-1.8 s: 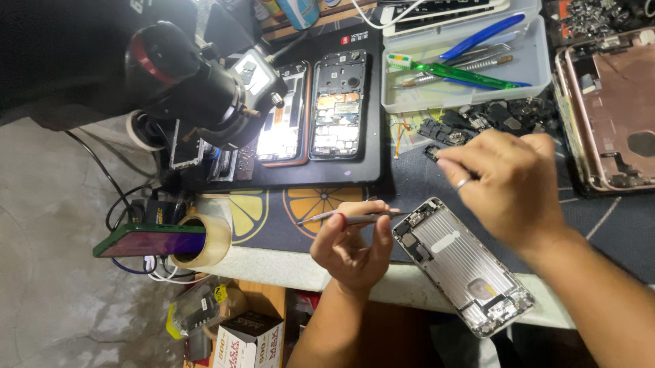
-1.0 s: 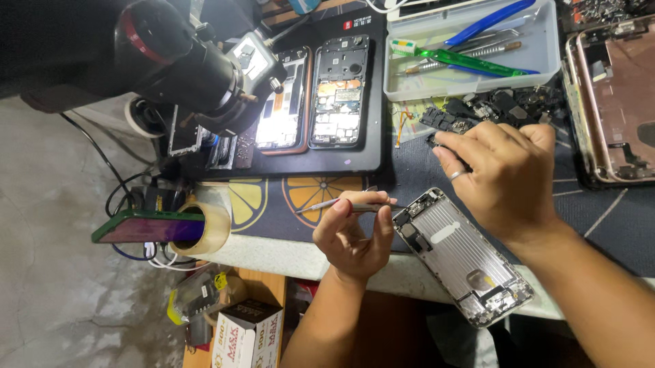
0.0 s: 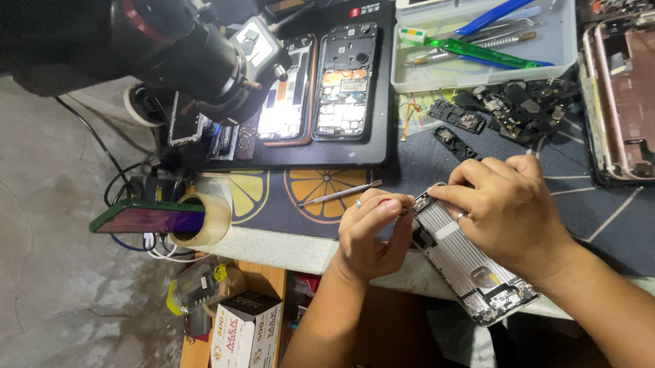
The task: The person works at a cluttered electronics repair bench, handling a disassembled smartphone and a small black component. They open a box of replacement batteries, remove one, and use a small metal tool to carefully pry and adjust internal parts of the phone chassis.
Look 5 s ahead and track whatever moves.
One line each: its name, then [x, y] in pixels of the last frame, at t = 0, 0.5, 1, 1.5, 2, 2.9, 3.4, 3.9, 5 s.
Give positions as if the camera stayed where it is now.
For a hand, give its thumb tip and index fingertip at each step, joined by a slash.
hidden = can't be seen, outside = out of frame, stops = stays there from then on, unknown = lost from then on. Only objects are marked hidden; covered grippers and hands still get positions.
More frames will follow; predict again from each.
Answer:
precision screwdriver with red cap: [402, 209] [415, 210] [415, 198] [414, 201] [412, 202] [412, 204] [386, 203] [374, 204] [380, 203]
left hand: [409, 207]/[390, 201] [415, 212]/[401, 201] [416, 210]/[406, 197] [415, 209]/[406, 200] [412, 210]/[405, 199] [416, 211]/[399, 195] [404, 208]/[364, 196] [394, 206]/[341, 202] [399, 204]/[360, 198]
right hand: [454, 210]/[436, 197] [450, 212]/[435, 199] [432, 218]/[429, 205] [434, 217]/[429, 205] [433, 219]/[428, 205] [433, 219]/[427, 208] [427, 224]/[427, 207] [435, 199]/[441, 194] [456, 204]/[466, 185]

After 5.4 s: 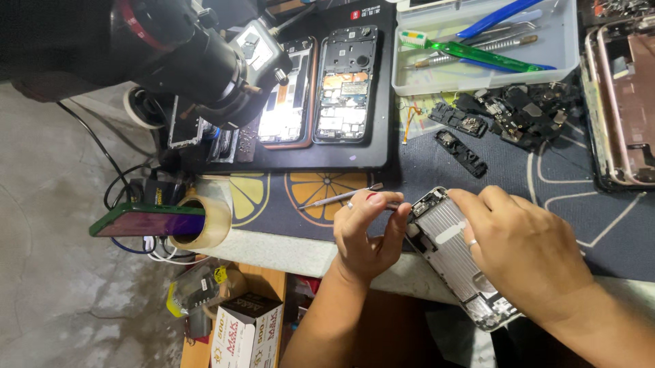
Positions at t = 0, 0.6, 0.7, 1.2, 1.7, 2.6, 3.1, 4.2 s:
precision screwdriver with red cap: [392, 205] [379, 200] [381, 202] [387, 202] [386, 200] [396, 194] stops
left hand: [406, 203]/[379, 198] [400, 205]/[357, 196] [403, 206]/[362, 197] [406, 206]/[368, 193] [402, 204]/[368, 191] [408, 199]/[381, 184] [410, 196]/[383, 178] [406, 197]/[389, 182]
right hand: [467, 230]/[453, 192] [470, 239]/[449, 195] [470, 240]/[447, 194] [468, 240]/[447, 198] [464, 238]/[446, 201] [462, 238]/[444, 200] [460, 238]/[446, 202] [458, 232]/[442, 196]

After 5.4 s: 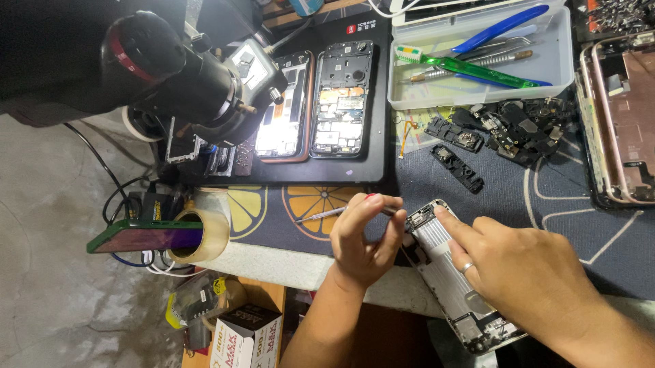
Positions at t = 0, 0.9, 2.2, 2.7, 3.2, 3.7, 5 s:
silver phone chassis: [461, 278] [451, 274] [453, 270] [445, 265] [470, 231] [480, 227] [479, 226]
precision screwdriver with red cap: [390, 210] [368, 217] [379, 216] [356, 211] [367, 217] [387, 214] [393, 215]
left hand: [402, 210]/[378, 198] [388, 222]/[339, 214] [395, 217]/[350, 211] [377, 214]/[327, 209] [382, 220]/[342, 211] [400, 220]/[358, 212] [403, 218]/[362, 213]
right hand: [455, 248]/[439, 212] [426, 223]/[426, 213] [441, 158]/[448, 152] [447, 317]/[438, 238] [477, 297]/[472, 224] [487, 293]/[481, 222] [487, 295]/[480, 223]

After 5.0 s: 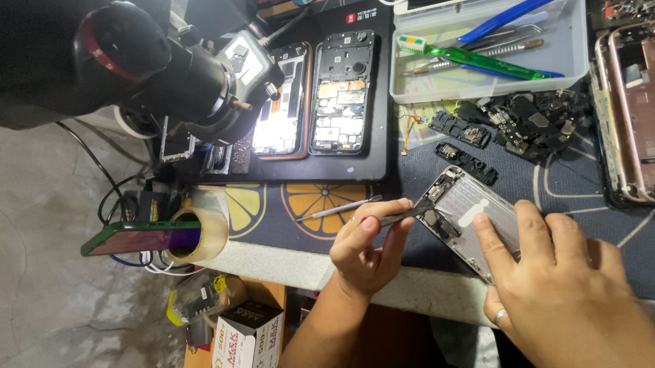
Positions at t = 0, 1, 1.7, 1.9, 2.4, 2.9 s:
left hand: [406, 219]/[364, 216] [396, 218]/[358, 213] [400, 216]/[363, 213] [401, 216]/[359, 210] [400, 225]/[371, 224] [390, 221]/[363, 217]

